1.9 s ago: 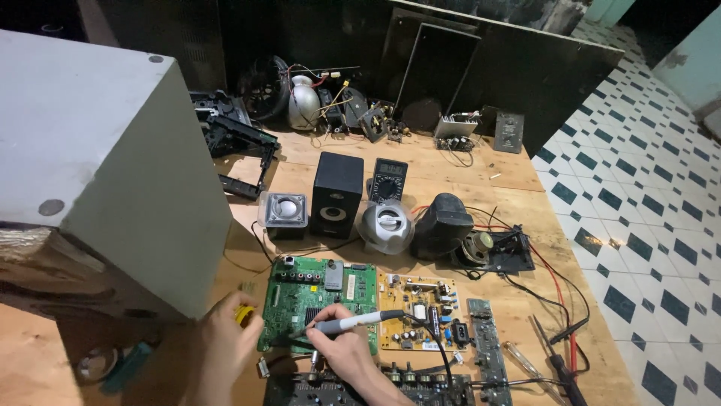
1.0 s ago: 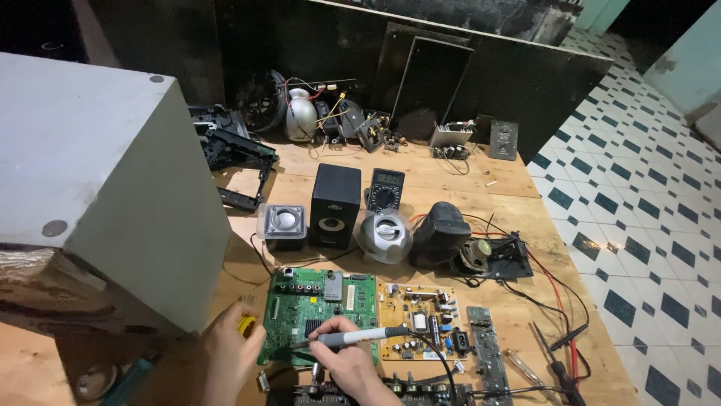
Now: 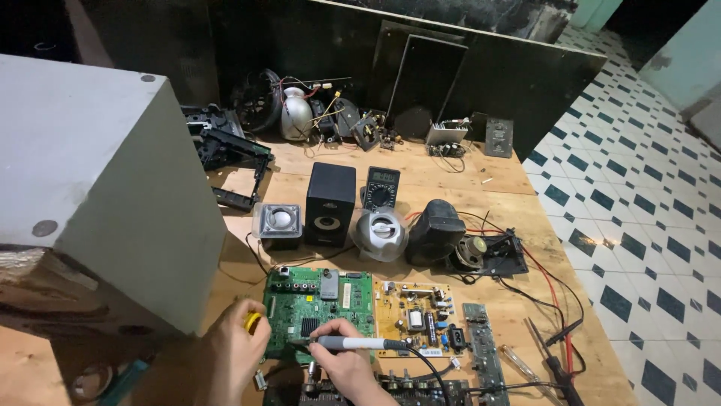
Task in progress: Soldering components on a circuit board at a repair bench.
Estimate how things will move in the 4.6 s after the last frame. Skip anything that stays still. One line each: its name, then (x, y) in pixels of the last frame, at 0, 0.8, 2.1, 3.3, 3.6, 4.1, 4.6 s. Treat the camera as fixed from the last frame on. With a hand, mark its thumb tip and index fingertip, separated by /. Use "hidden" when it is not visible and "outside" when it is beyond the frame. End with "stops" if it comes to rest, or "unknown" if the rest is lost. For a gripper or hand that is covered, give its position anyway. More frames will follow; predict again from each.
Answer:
white and grey soldering iron: (351, 343) (356, 341) (356, 349) (362, 351) (359, 352) (366, 349) (370, 355)
yellow solder wire spool: (251, 323) (258, 321) (271, 322) (267, 330) (270, 329) (265, 326) (245, 349)
left hand: (259, 320)/(263, 317) (267, 319)/(271, 318) (279, 319)/(282, 315) (276, 328)/(279, 325) (278, 328)/(282, 326) (277, 320)/(281, 318) (257, 337)/(259, 333)
right hand: (312, 344)/(317, 337) (316, 339)/(319, 333) (321, 344)/(323, 338) (325, 349)/(328, 346) (323, 349)/(326, 347) (328, 346)/(330, 342) (333, 350)/(335, 346)

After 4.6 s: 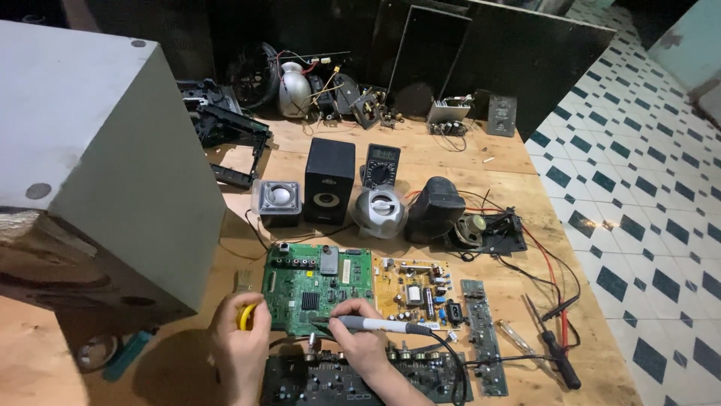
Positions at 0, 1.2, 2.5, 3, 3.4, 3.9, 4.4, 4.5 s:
yellow solder wire spool: (247, 317) (259, 377) (263, 372) (268, 364) (269, 362) (271, 361) (276, 360) (279, 361)
left hand: (258, 306)/(260, 302) (278, 360)/(268, 350) (283, 359)/(275, 348) (284, 347)/(281, 343) (285, 345)/(282, 340) (285, 344)/(283, 339) (291, 347)/(288, 340) (292, 346)/(291, 340)

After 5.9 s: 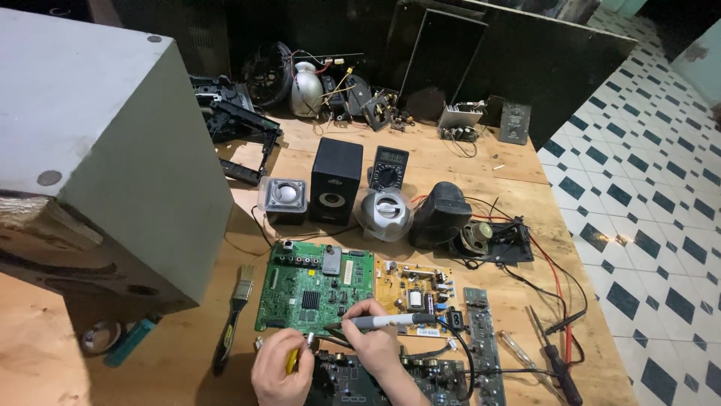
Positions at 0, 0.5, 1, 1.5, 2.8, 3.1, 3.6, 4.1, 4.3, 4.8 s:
white and grey soldering iron: (380, 321) (383, 320) (392, 360) (380, 379) (380, 381) (388, 385) (379, 384) (384, 384) stops
left hand: (304, 346)/(303, 341) (309, 347)/(306, 343) (308, 348)/(307, 342) (306, 348)/(306, 342) (316, 347)/(313, 341) (312, 349)/(311, 345) (315, 349)/(314, 342) (320, 350)/(318, 342) stops
right hand: (346, 319)/(348, 320) (350, 320)/(352, 320) (353, 349)/(358, 340) (346, 357)/(354, 351) (350, 356)/(355, 352) (358, 357)/(365, 356) (349, 362)/(353, 356) (354, 357)/(360, 355) (357, 356)/(363, 353) (361, 355)/(366, 358)

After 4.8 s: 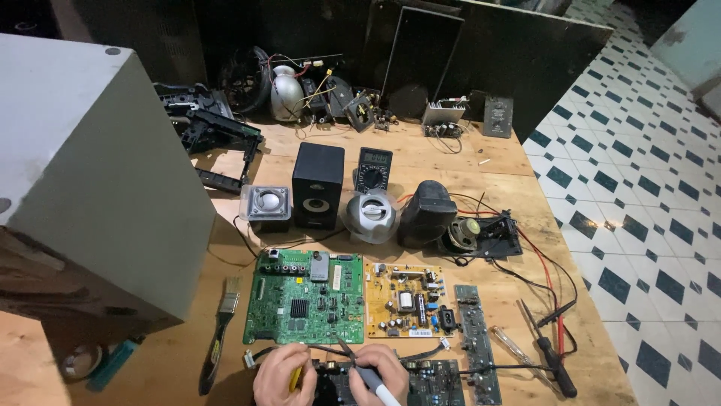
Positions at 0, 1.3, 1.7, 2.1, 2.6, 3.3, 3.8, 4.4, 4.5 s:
yellow solder wire spool: (295, 379) (294, 377) (297, 378) (298, 376) (294, 366) (298, 366) (305, 367) stops
right hand: (352, 362)/(357, 365) (351, 363)/(356, 364) (354, 362)/(358, 364) (355, 362)/(359, 364) (352, 358)/(358, 352) stops

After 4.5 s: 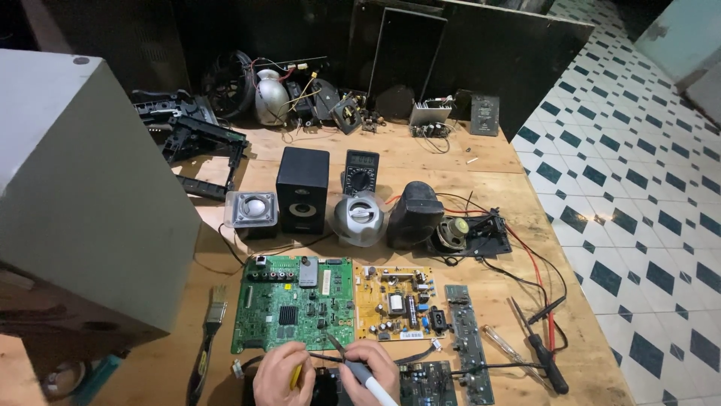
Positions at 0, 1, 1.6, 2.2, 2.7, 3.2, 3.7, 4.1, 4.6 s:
white and grey soldering iron: (372, 382) (375, 379) (373, 383) (374, 380) (381, 379) (378, 379) (388, 379) stops
right hand: (340, 362)/(346, 356) (348, 359)/(350, 356) (343, 361)/(348, 358) (347, 362)/(349, 357) (356, 355)/(357, 356) (350, 358)/(353, 357) (358, 354)/(363, 357) stops

